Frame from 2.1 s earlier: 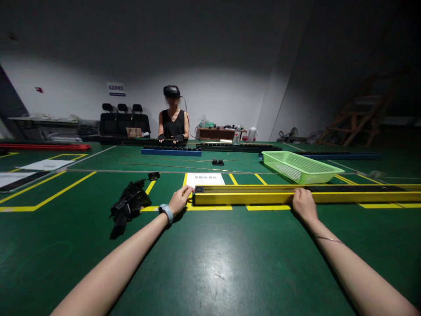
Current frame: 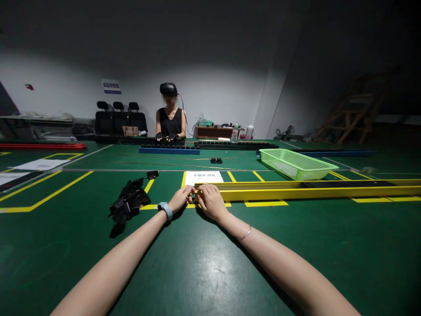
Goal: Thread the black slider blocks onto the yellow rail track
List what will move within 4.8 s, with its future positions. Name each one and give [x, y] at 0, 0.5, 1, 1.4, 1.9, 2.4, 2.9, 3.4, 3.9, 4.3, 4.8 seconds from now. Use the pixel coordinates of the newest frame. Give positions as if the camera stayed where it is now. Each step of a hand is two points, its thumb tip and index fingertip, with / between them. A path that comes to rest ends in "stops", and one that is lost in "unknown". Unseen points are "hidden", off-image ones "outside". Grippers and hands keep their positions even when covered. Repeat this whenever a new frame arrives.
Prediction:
black slider block: [199, 187] [199, 187] [200, 185] [213, 187] [219, 187] [222, 187] [225, 186] [228, 186] [232, 186] [233, 187] [236, 186]
left hand: [193, 187]/[196, 193] [196, 192]/[196, 199] [197, 193]/[197, 199] [197, 193]/[198, 199] [199, 197]/[198, 199] stops
right hand: [199, 196]/[197, 190] [199, 199]/[195, 191] [200, 198]/[196, 188] [198, 199]/[196, 191] [201, 195]/[203, 193] [202, 193]/[206, 191] [206, 192]/[211, 192] [210, 190]/[214, 191] [215, 190]/[217, 191] [216, 196]/[219, 195] [219, 195]/[219, 193]

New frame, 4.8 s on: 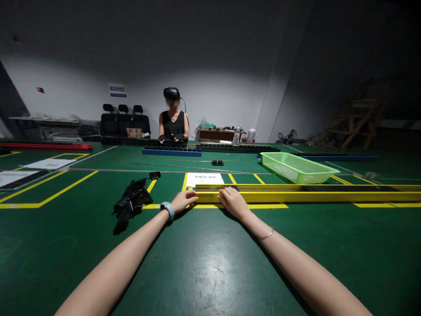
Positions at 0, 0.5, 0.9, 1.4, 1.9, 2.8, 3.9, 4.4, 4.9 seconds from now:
black slider block: [236, 188] [239, 188] [243, 188] [246, 188] [252, 188] [269, 188] [275, 188] stops
right hand: [219, 197]/[219, 194] [222, 194]/[224, 195] [228, 191]/[229, 195] [231, 189]/[233, 194] [236, 189]/[237, 193] [253, 186]/[254, 192] [263, 195]/[265, 198] stops

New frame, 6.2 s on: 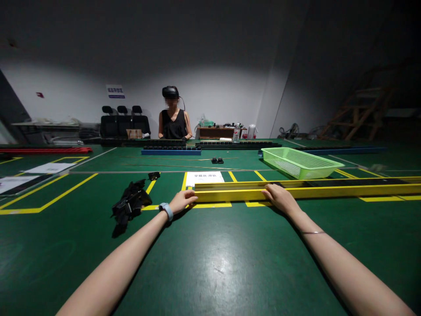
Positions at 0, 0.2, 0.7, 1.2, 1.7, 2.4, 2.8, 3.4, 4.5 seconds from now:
black slider block: [280, 184] [281, 185] [286, 184] [291, 184] [298, 184] [304, 184] [306, 184] [307, 184] hidden
left hand: [198, 198]/[196, 201] [198, 198]/[197, 200] [198, 198]/[197, 200] [198, 198]/[196, 201] [198, 198]/[196, 200] [198, 198]/[197, 200] [198, 198]/[197, 200] [191, 189]/[195, 194] [168, 184]/[159, 178]
right hand: [263, 192]/[267, 194] [264, 192]/[269, 193] [273, 187]/[273, 190] [279, 184]/[277, 188] [284, 183]/[284, 187] [289, 183]/[290, 186] [291, 183]/[293, 185] [291, 183]/[293, 184] [275, 185]/[275, 183]

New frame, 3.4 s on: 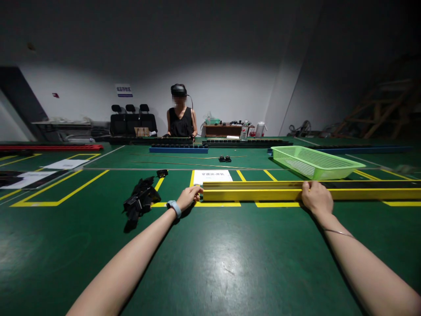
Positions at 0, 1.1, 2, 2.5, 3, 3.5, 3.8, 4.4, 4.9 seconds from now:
black slider block: [162, 173] [162, 173] [161, 173] [163, 175] [167, 179] [169, 180] [171, 172] [192, 188] [196, 188]
left hand: [199, 187]/[203, 193] [176, 182]/[166, 175] [174, 179]/[165, 172] [170, 178]/[164, 172] [171, 181]/[165, 175] [175, 181]/[169, 179] [177, 169]/[173, 172] [196, 182]/[193, 180] [197, 185]/[193, 181]
right hand: [305, 184]/[307, 185] [287, 185]/[286, 184] [285, 185]/[283, 185] stops

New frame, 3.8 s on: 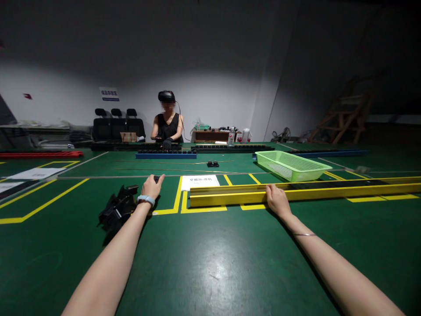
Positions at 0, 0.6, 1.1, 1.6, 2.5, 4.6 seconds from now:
black slider block: [157, 179] [178, 194] [182, 194] [184, 193] [186, 194] [192, 191]
left hand: [165, 175]/[160, 179] [183, 188]/[181, 186] [185, 191]/[181, 187] [186, 192]/[183, 187] [186, 192]/[184, 187] [190, 195]/[187, 185]

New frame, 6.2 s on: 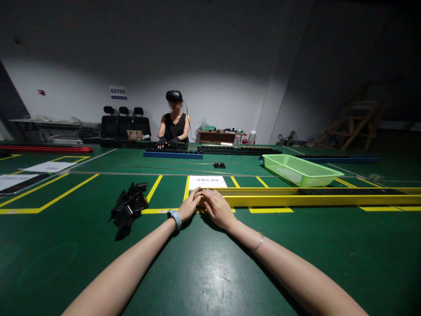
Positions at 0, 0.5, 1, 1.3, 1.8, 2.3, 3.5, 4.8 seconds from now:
black slider block: [203, 191] [204, 190] [209, 190] [210, 190] [215, 191] [219, 190] [229, 191] [240, 192]
left hand: [201, 196]/[201, 187] [201, 195]/[201, 188] [200, 196]/[202, 189] [201, 196]/[204, 194] [201, 196]/[204, 197] stops
right hand: [206, 204]/[200, 193] [207, 206]/[202, 193] [209, 204]/[204, 193] [211, 202]/[206, 193] [213, 199]/[212, 195] [214, 199]/[214, 196] [220, 199]/[222, 196] [234, 197]/[233, 197]

